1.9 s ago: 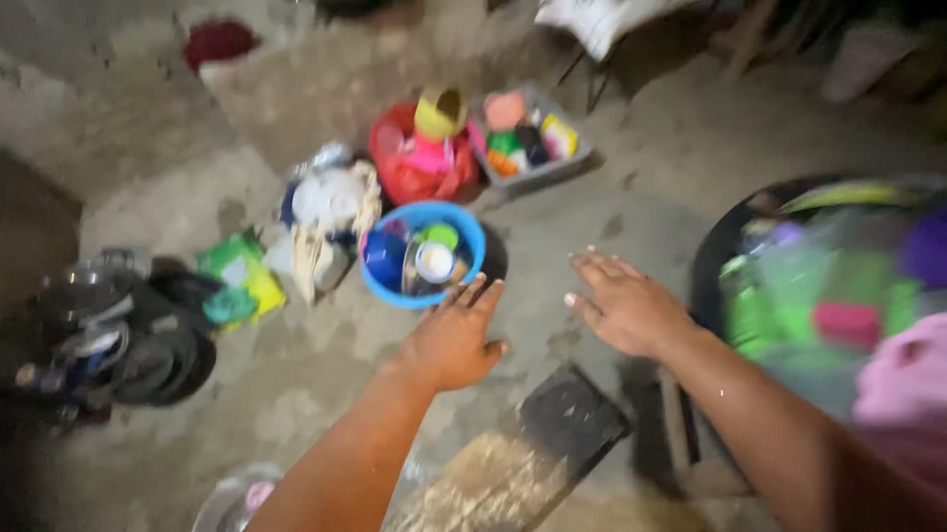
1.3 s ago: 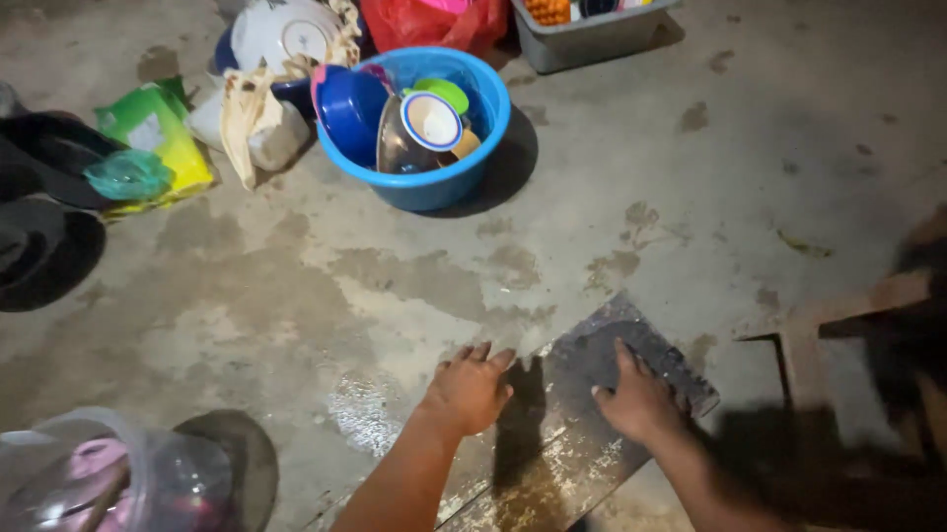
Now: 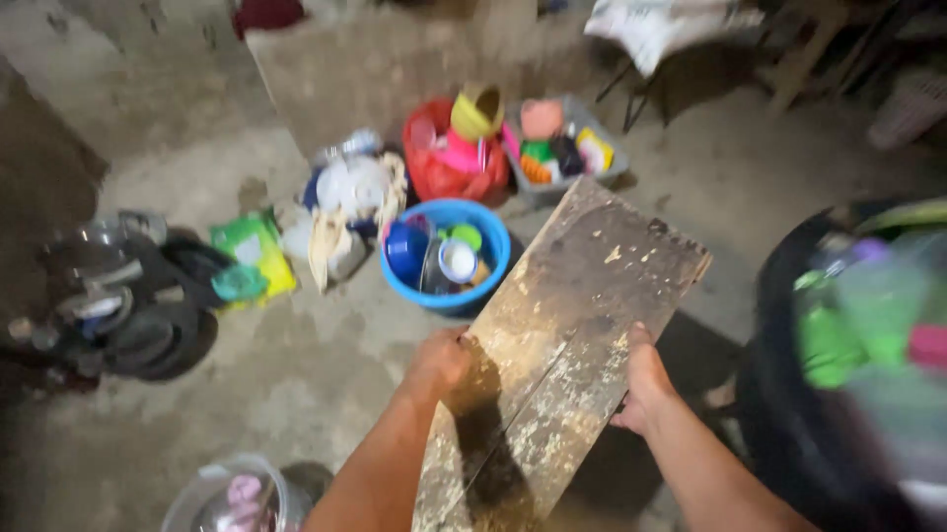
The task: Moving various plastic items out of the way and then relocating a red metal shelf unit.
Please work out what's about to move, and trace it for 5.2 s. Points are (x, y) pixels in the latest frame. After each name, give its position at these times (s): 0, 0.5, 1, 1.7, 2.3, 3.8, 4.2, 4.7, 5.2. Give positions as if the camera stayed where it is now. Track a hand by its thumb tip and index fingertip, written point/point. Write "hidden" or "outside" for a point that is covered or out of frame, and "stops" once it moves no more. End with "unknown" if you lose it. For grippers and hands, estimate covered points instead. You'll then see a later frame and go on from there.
worn low wooden bench: (545, 362) (625, 262) (702, 177) (755, 84) outside outside outside stops
left hand: (470, 337)/(474, 328) (522, 201)/(502, 228) (592, 154)/(572, 178) (678, 54)/(657, 87) outside outside outside outside outside
right hand: (636, 324)/(602, 342) (792, 186)/(708, 220) (836, 122)/(762, 156) (874, 42)/(830, 81) outside outside outside outside outside

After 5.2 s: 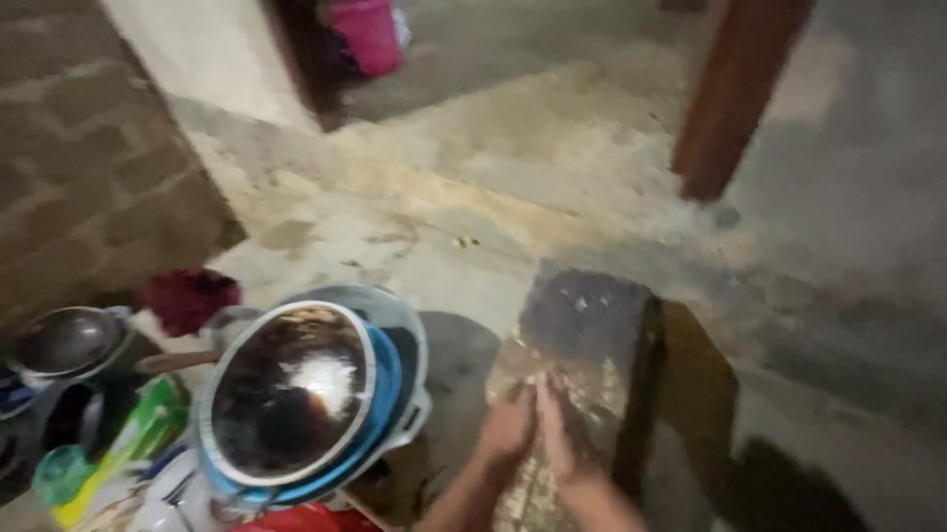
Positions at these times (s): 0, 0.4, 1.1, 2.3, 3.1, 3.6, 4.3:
left hand: (534, 389)/(531, 382) (96, 453)/(246, 416) unknown
right hand: (552, 379)/(554, 373) (212, 424)/(245, 358) unknown

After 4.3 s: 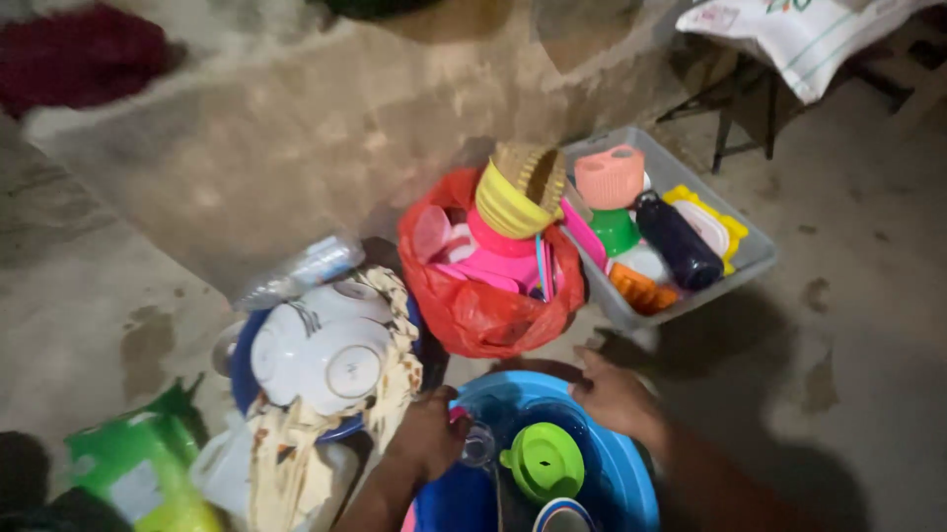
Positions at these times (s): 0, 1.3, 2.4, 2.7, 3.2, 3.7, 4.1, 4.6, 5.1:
bright blue basin of dishes: (533, 465) (597, 435) (526, 370) stops
cream patterned cloth: (293, 458) (293, 458) (293, 458) (293, 458) (274, 464) (330, 410) (332, 384) stops
white plastic jerrycan: (252, 480) (252, 480) (252, 480) (225, 511) (201, 522) (259, 502) (291, 522) (349, 462) (466, 340)
left hand: (464, 416)/(453, 392) (486, 452)/(492, 462) outside/(238, 522) outside (266, 513)/(267, 510) (268, 520)/outside outside (311, 502)/(302, 461) (479, 371)/(436, 339)
right hand: (571, 390)/(579, 347) (688, 397)/(703, 406) (370, 438)/(366, 411) (318, 493)/(318, 467) (293, 528)/(295, 486) (341, 437)/(335, 428) (318, 523)/(326, 455) (377, 431)/(393, 414) (454, 345)/(473, 313)

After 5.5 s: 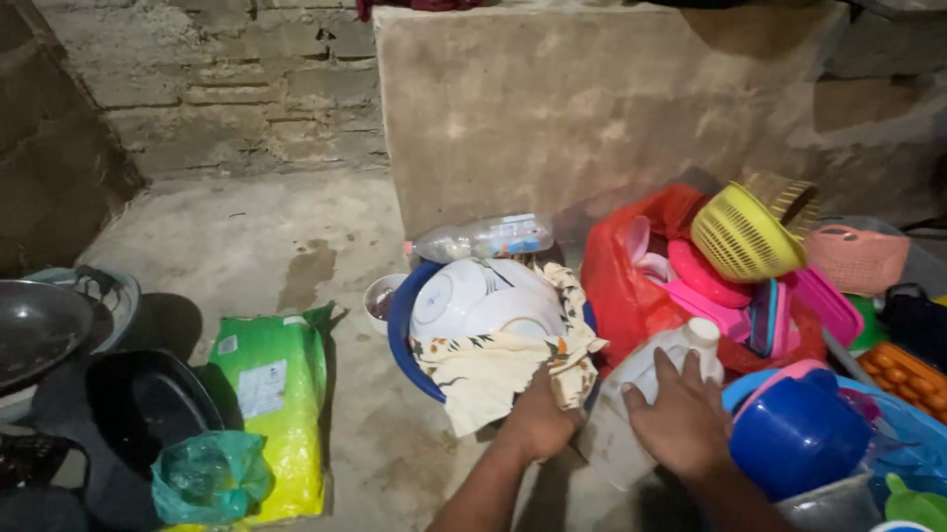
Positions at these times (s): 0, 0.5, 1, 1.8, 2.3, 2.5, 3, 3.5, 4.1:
small white bowl with dark contents: (385, 300) (385, 300) (385, 300) (342, 329) (307, 190) (403, 81) outside outside hidden
black plastic tray: (118, 429) (118, 429) (118, 429) (118, 429) hidden hidden hidden hidden (117, 379)
left hand: (581, 415)/(539, 362) (448, 356)/(413, 312) (308, 372)/(293, 309) (242, 399)/(241, 339) (272, 285)/(259, 209) (332, 208)/(317, 135) (418, 152)/(407, 76) (309, 122)/(301, 54) (111, 407)/(74, 408)
right hand: (624, 387)/(659, 347) (516, 328)/(538, 294) (378, 339)/(382, 332) (331, 362)/(332, 365) (337, 221)/(323, 206) (437, 111)/(430, 86) (543, 31)/outside (371, 103)/(355, 47) (300, 405)/(315, 368)

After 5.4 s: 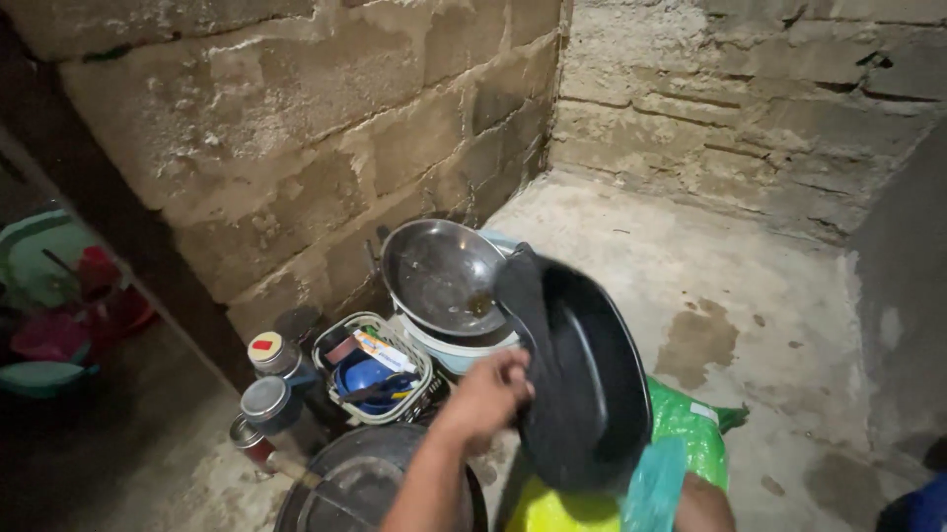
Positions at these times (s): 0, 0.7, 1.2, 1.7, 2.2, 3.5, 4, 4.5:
black plastic tray: (574, 369) (474, 279) (461, 266) (470, 281) (553, 314) outside outside outside
teal plastic bag: (654, 485) (593, 261) (511, 254) (517, 270) (605, 316) outside outside outside
pale blue basin with a metal wok: (451, 293) (451, 293) (488, 298) (494, 303) (587, 355) outside outside outside
left hand: (526, 380)/(530, 363) (475, 287)/(446, 273) (483, 341)/(482, 345) (472, 361)/(470, 344) (520, 411)/(522, 400) outside outside outside
right hand: (669, 469)/(661, 468) (625, 285)/(618, 275) (608, 363)/(617, 357) (620, 373)/(622, 375) (678, 391)/(670, 398) outside outside outside

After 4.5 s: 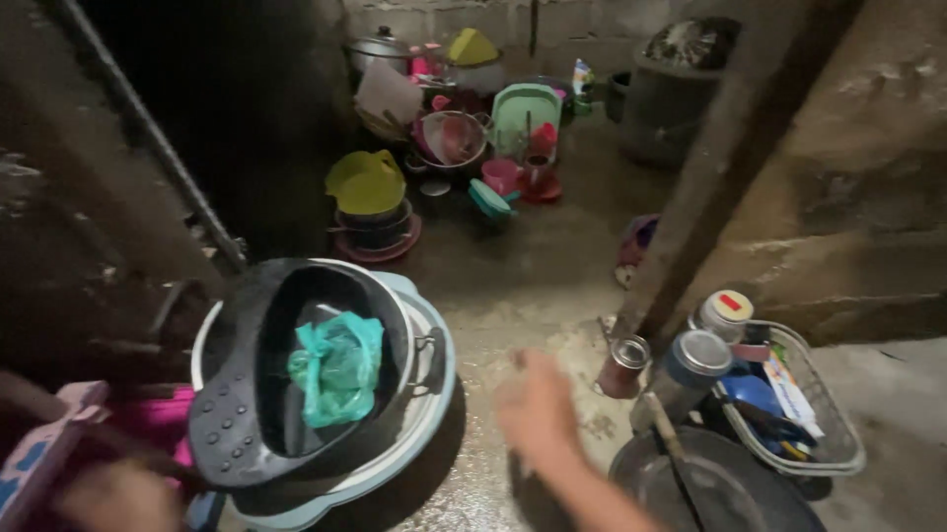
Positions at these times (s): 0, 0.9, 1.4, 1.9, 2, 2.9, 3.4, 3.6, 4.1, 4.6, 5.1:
black plastic tray: (281, 369) (344, 314) (304, 324) (266, 296) (278, 294) (460, 338) stops
steel tumbler with blue top: (684, 378) (661, 309) (389, 293) (330, 319) (356, 345) stops
upturned black round pan with a knife on top: (710, 488) (710, 488) (710, 488) (710, 488) (710, 488) (701, 492) (698, 487) (655, 471) (584, 394) (563, 372) (538, 378)
left hand: (165, 465)/(146, 464) (333, 345)/(290, 306) (308, 350)/(276, 314) (309, 366)/(301, 328) (332, 368)/(319, 329) (616, 430)/(596, 444) (576, 409)/(613, 438) (564, 386)/(549, 404) (592, 402)/(553, 376) stops
right hand: (510, 385)/(528, 361) (646, 324)/(669, 272) (399, 337)/(392, 245) (352, 413)/(334, 365) (389, 402)/(370, 355) (795, 482)/(754, 508) (791, 469)/(757, 492) (756, 464)/(743, 497) (669, 401)/(622, 407) (750, 384)/(779, 375) (830, 432)/(819, 433)

